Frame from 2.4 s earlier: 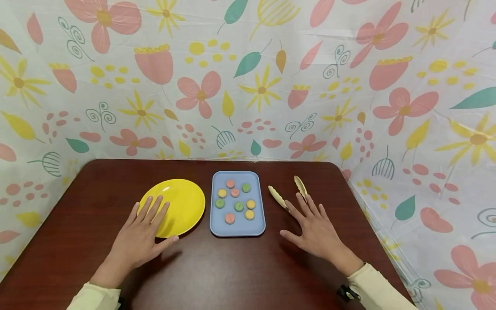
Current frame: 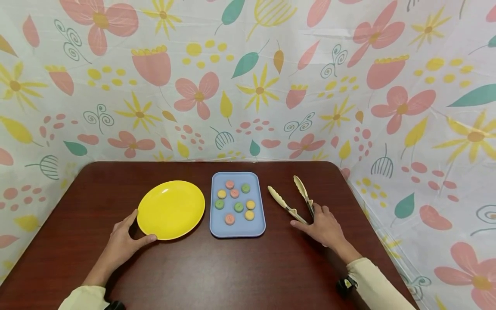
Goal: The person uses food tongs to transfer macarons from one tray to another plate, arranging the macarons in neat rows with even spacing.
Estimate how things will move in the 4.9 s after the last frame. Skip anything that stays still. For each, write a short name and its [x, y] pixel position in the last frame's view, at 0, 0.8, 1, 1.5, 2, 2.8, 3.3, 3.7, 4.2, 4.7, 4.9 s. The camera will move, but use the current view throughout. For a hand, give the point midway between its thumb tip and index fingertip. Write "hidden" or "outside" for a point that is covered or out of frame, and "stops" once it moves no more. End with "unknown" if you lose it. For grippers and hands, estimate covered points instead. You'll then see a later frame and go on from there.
cream-tipped food tongs: [299, 207] [300, 207] [301, 206] [306, 201] [298, 209] [286, 217] [282, 218] [282, 217] [281, 215] [272, 202] [268, 199]
yellow macaron: [250, 215] [250, 215] [250, 215] [250, 215] [250, 215] [250, 215] [250, 215] [249, 214] [249, 212] [238, 198] [233, 195]
right hand: [311, 212] [313, 212] [316, 210] [320, 207] [313, 211] [300, 219] [296, 220] [295, 219] [294, 218] [285, 206] [280, 202]

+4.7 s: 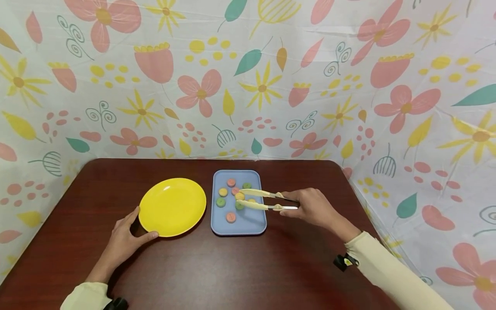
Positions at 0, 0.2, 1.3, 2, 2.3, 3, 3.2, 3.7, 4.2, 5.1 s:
cream-tipped food tongs: [274, 201] [270, 197] [221, 182] [199, 185] [194, 185] [189, 189] [188, 190] [202, 183] [230, 188] [260, 209]
yellow macaron: [239, 196] [235, 193] [190, 180] [170, 184] [167, 185] [163, 191] stops
right hand: [287, 205] [282, 201] [237, 185] [215, 186] [210, 187] [203, 191] [203, 191] [219, 186] [245, 192] [272, 212]

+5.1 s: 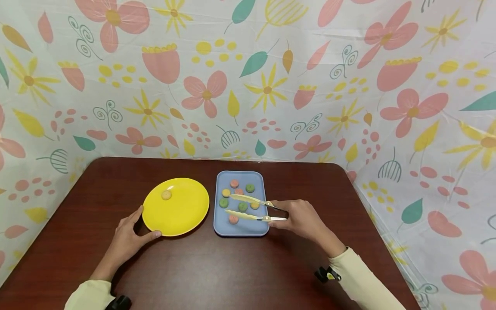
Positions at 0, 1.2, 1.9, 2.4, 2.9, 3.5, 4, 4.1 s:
cream-tipped food tongs: [263, 211] [265, 224] [266, 224] [264, 214] [252, 197] [233, 187] [215, 185] [213, 186]
pink macaron: [233, 219] [233, 219] [234, 216] [232, 207] [217, 192] [200, 184] [185, 184] [184, 185]
right hand: [276, 214] [278, 226] [279, 226] [277, 216] [265, 200] [246, 190] [229, 188] [228, 188]

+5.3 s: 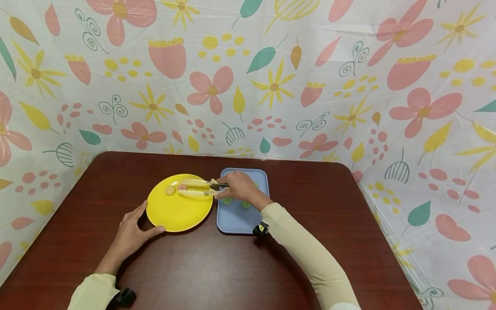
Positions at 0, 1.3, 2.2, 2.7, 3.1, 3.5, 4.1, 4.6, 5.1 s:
cream-tipped food tongs: [208, 188] [265, 194] [288, 206] [289, 209] [289, 209] [288, 209] [288, 209] [284, 201] [271, 190]
yellow macaron: [258, 202] [258, 202] [258, 202] [258, 202] [258, 202] [259, 202] [258, 202] [252, 192] [237, 183]
right hand: [223, 190] [278, 197] [301, 209] [302, 213] [302, 213] [301, 213] [302, 213] [297, 204] [283, 193]

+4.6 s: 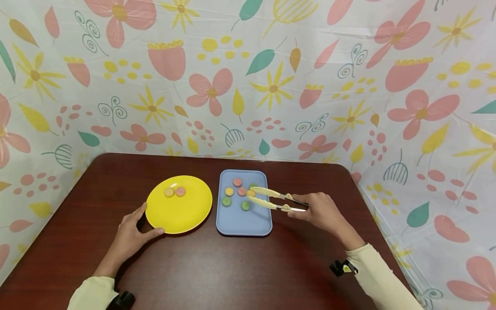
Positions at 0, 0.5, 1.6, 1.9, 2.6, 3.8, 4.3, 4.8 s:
cream-tipped food tongs: [284, 202] [270, 192] [228, 182] [225, 184] [220, 190] [270, 189] [278, 201] [276, 210]
yellow macaron: [251, 194] [237, 185] [198, 180] [196, 184] [193, 190] stops
right hand: [297, 205] [283, 194] [243, 185] [239, 188] [234, 193] [284, 192] [291, 204] [290, 212]

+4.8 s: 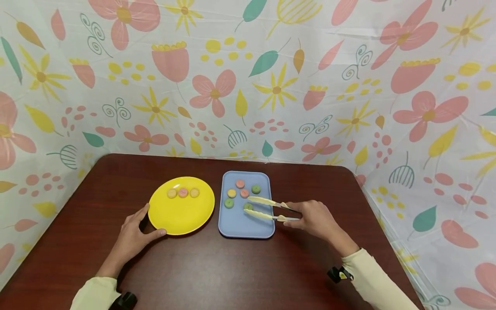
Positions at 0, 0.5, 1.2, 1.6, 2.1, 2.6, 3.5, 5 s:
cream-tipped food tongs: [279, 212] [279, 213] [279, 214] [279, 208] [266, 200] [247, 195] [210, 194] [210, 199]
green macaron: [248, 207] [248, 207] [248, 207] [247, 201] [231, 194] [212, 190] [177, 193] [165, 203]
right hand: [292, 214] [292, 216] [291, 217] [292, 211] [277, 203] [259, 197] [224, 198] [223, 202]

